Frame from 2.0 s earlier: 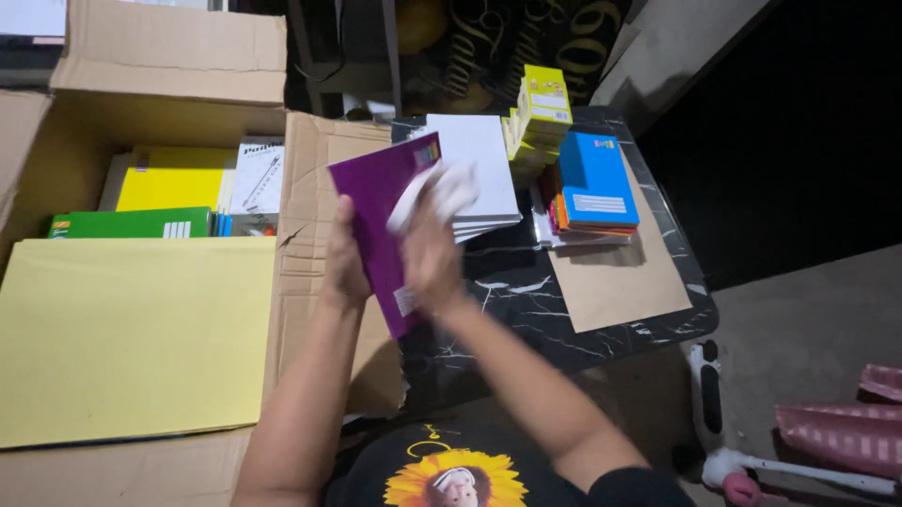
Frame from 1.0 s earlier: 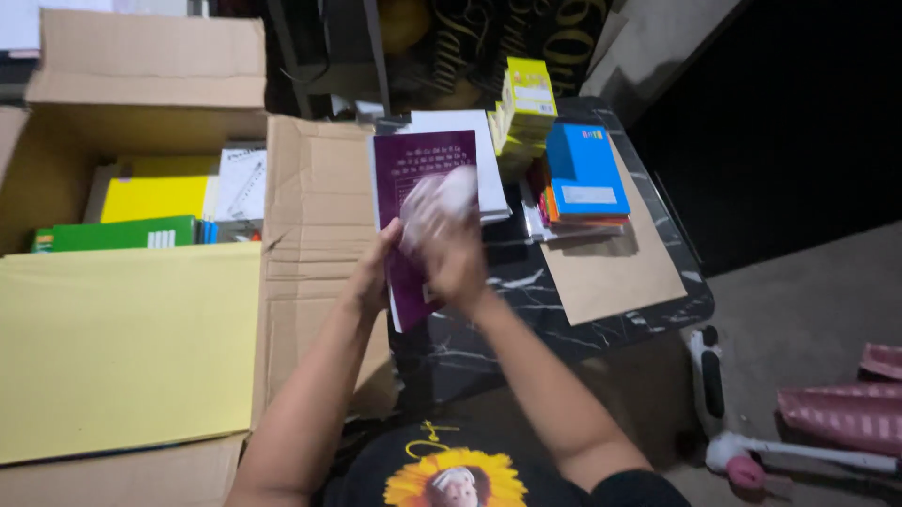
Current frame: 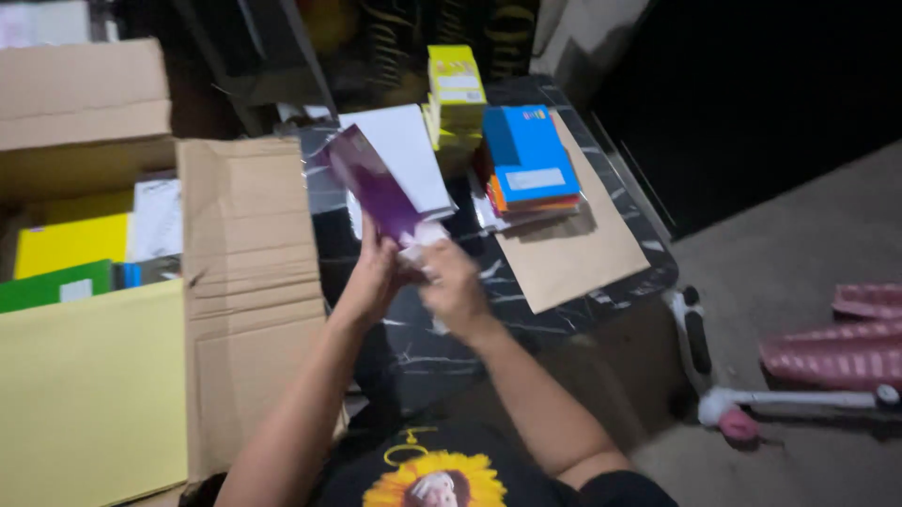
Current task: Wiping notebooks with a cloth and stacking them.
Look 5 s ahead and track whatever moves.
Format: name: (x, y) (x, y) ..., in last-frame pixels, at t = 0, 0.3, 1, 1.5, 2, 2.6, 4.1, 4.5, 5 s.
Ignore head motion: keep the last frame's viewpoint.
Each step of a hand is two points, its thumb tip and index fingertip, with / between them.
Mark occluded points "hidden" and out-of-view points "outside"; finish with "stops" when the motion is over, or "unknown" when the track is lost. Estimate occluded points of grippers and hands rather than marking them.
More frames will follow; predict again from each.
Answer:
purple notebook: (372, 186) (448, 227) (568, 144) (533, 158) (534, 171) stops
white cloth: (423, 242) (508, 178) (602, 203) (592, 163) (296, 217) (194, 237) (215, 244) (284, 257) (330, 205)
yellow notebook: (70, 245) (70, 245) (70, 245) (70, 245) (70, 245) (126, 256) (256, 250) (331, 280) (336, 303)
left hand: (391, 236)/(378, 204) (452, 256)/(463, 261) (529, 178)/(515, 158) (509, 192)/(504, 170) (168, 227)/(162, 217) (83, 285)/(78, 293) (198, 249)/(238, 226) (253, 272)/(310, 248) (286, 276)/(315, 261)
right hand: (415, 260)/(416, 252) (482, 217)/(474, 207) (608, 169)/(605, 173) (596, 151)/(597, 149) (310, 225)/(295, 214) (180, 255)/(175, 244) (238, 272)/(202, 241) (304, 270)/(302, 232) (313, 247)/(311, 210)

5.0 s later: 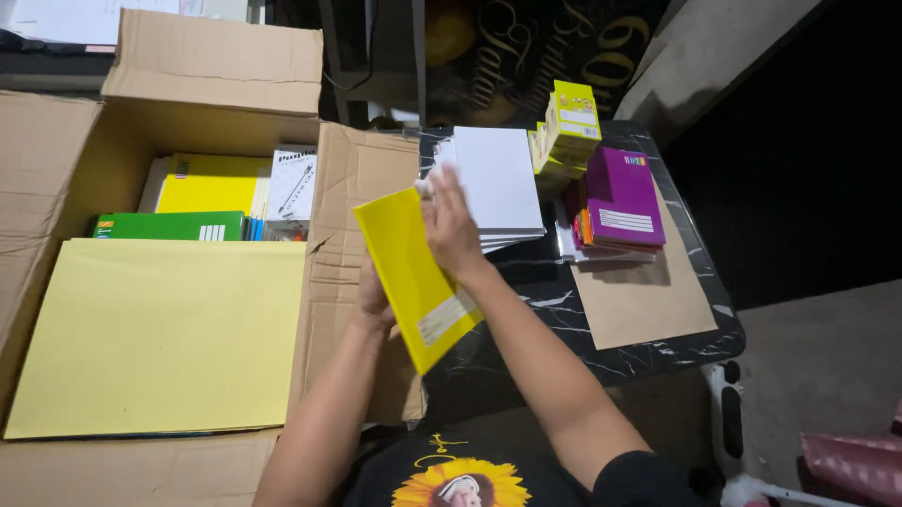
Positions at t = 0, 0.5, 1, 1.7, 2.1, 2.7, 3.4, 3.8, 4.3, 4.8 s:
white cloth: (434, 183) (374, 246) (367, 286) (400, 245) (417, 245) (523, 280) (431, 211) (436, 191) (408, 200) (435, 198)
yellow notebook: (419, 275) (409, 246) (397, 250) (388, 239) (395, 239) (427, 201) (443, 253) (442, 255) (416, 217) (399, 195)
left hand: (372, 242)/(401, 233) (377, 242)/(401, 229) (377, 250)/(403, 236) (375, 238)/(394, 234) (383, 240)/(408, 227) (402, 225)/(422, 216) (407, 247)/(434, 243) (404, 245)/(434, 242) (376, 221)/(413, 210) (368, 208)/(400, 197)
right hand: (409, 218)/(416, 184) (388, 257)/(391, 218) (386, 294)/(381, 260) (392, 279)/(401, 236) (401, 275)/(414, 227) (511, 238)/(503, 222) (437, 217)/(445, 183) (437, 204)/(440, 173) (406, 233)/(407, 197) (429, 221)/(430, 197)

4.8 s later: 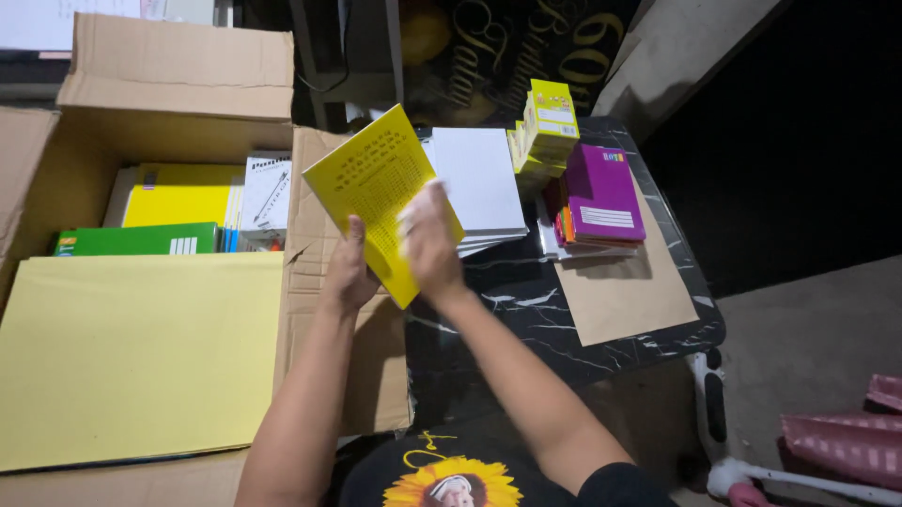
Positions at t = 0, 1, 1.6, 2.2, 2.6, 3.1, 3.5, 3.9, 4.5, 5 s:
white cloth: (420, 206) (403, 187) (447, 147) (488, 234) (553, 294) (670, 213) (595, 232) (528, 228) (308, 261) (309, 261)
yellow notebook: (383, 204) (380, 161) (405, 174) (419, 190) (504, 196) (671, 157) (625, 203) (605, 213) stops
yellow notebook: (179, 199) (179, 199) (179, 199) (179, 199) (179, 199) (179, 199) (179, 199) (179, 199) (221, 224) (222, 209)
left hand: (352, 218)/(385, 205) (345, 183)/(389, 173) (375, 183)/(415, 177) (373, 190)/(416, 180) (463, 197)/(468, 195) (558, 250)/(549, 241) (518, 248)/(511, 245) (283, 197)/(283, 197) (173, 240)/(158, 241) (187, 206)/(161, 208)
right hand: (414, 229)/(414, 205) (400, 208)/(398, 182) (434, 173)/(442, 141) (484, 203)/(481, 195) (556, 259)/(557, 249) (663, 228)/(678, 209) (592, 234)/(602, 219) (533, 209)/(528, 206) (310, 272)/(310, 256) (307, 273)/(309, 256)

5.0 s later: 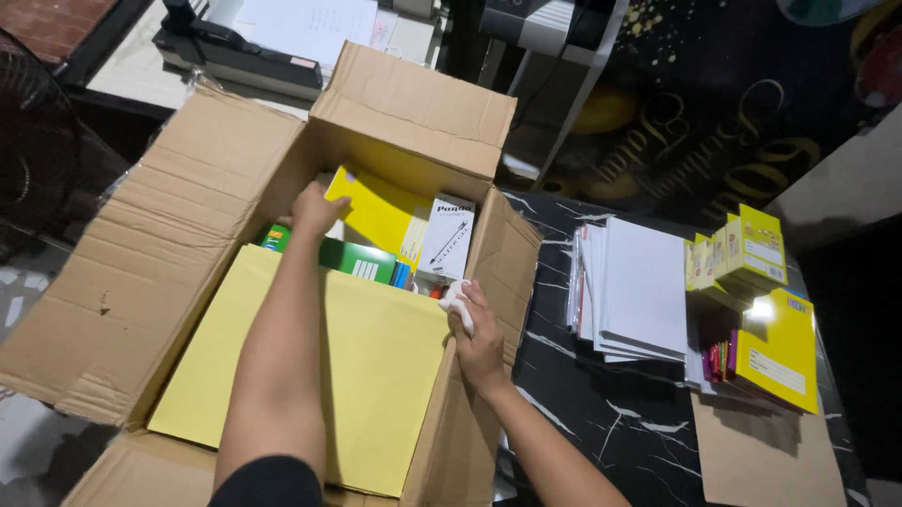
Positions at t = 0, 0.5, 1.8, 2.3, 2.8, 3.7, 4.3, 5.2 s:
white cloth: (457, 301) (549, 280) (574, 321) (589, 327) (582, 371) (611, 343) (546, 382) (577, 319)
yellow notebook: (378, 215) (425, 171) (572, 409) (550, 376) (588, 352) (554, 325) (598, 327) (578, 325)
left hand: (350, 204)/(327, 198) (409, 209)/(408, 212) (557, 376)/(560, 366) (532, 340)/(548, 339) (526, 333)/(563, 334) (514, 315)/(566, 301) (527, 307)/(558, 307) (536, 330)/(556, 325)
right hand: (451, 313)/(458, 297) (552, 283)/(538, 288) (591, 321)/(588, 321) (586, 358)/(613, 321) (558, 388)/(595, 363) (614, 342)/(612, 323) (537, 409)/(545, 387) (588, 340)/(609, 297)

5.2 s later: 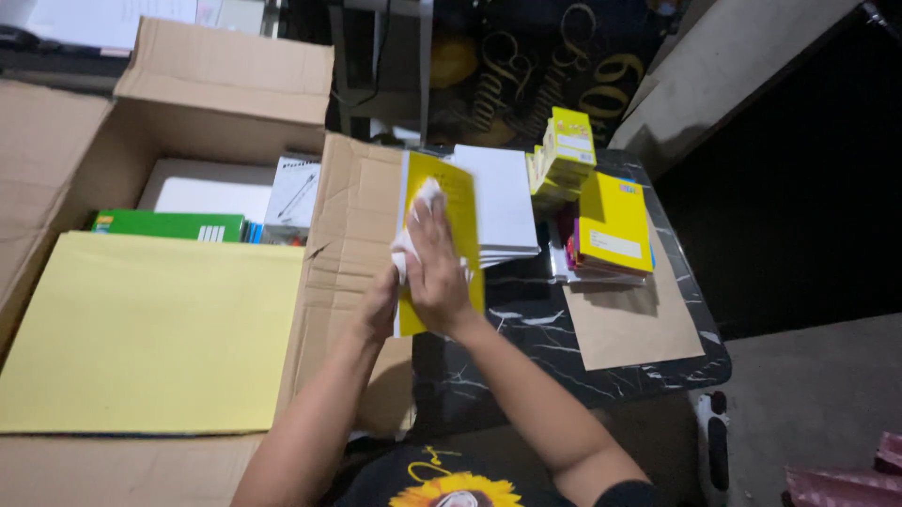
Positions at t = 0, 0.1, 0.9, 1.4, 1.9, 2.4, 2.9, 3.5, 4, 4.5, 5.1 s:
white cloth: (414, 225) (452, 186) (460, 172) (476, 164) (488, 229) (528, 253) (640, 281) (645, 261) (649, 244) (338, 222) (204, 236)
yellow notebook: (441, 242) (443, 253) (429, 249) (433, 239) (412, 198) (514, 206) (616, 210) (635, 205) (633, 210) (601, 237) (601, 237)
green notebook: (169, 225) (169, 225) (169, 225) (169, 225) (169, 225) (169, 225) (169, 225) (169, 225) (169, 225) (169, 225) (173, 246)
left hand: (407, 259)/(430, 253) (412, 264)/(437, 255) (417, 283)/(431, 256) (422, 271)/(435, 250) (402, 218)/(408, 200) (487, 241)/(498, 236) (604, 239)/(608, 240) (633, 272)/(639, 245) (559, 242)/(572, 222) (270, 276)/(265, 281) (271, 276)/(253, 252)
right hand: (429, 242)/(437, 197) (452, 200)/(456, 161) (460, 166)/(458, 137) (483, 155)/(465, 159) (493, 217)/(483, 219) (516, 266)/(532, 232) (623, 289)/(648, 264) (664, 243)/(657, 240) (668, 231)/(665, 228) (339, 215)/(332, 207) (215, 252)/(222, 234)

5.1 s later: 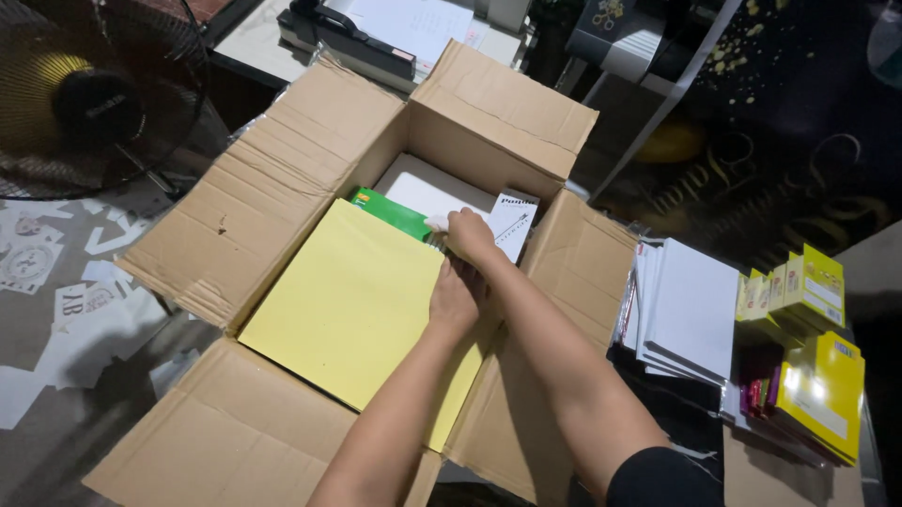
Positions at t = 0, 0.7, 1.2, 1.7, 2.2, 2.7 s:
white cloth: (438, 223) (549, 231) (645, 356) (653, 292) (566, 300) (603, 291)
green notebook: (395, 215) (492, 181) (568, 273) (572, 321) stops
left hand: (487, 282)/(482, 255) (485, 286)/(480, 287) (556, 286)/(555, 263) (561, 323)/(568, 308) (548, 326)/(553, 312) (554, 330)/(559, 323)
right hand: (441, 239)/(450, 226) (544, 227)/(542, 212) (645, 330)/(646, 316) (632, 296)/(649, 276) (575, 308)/(605, 277) (597, 310)/(591, 291)

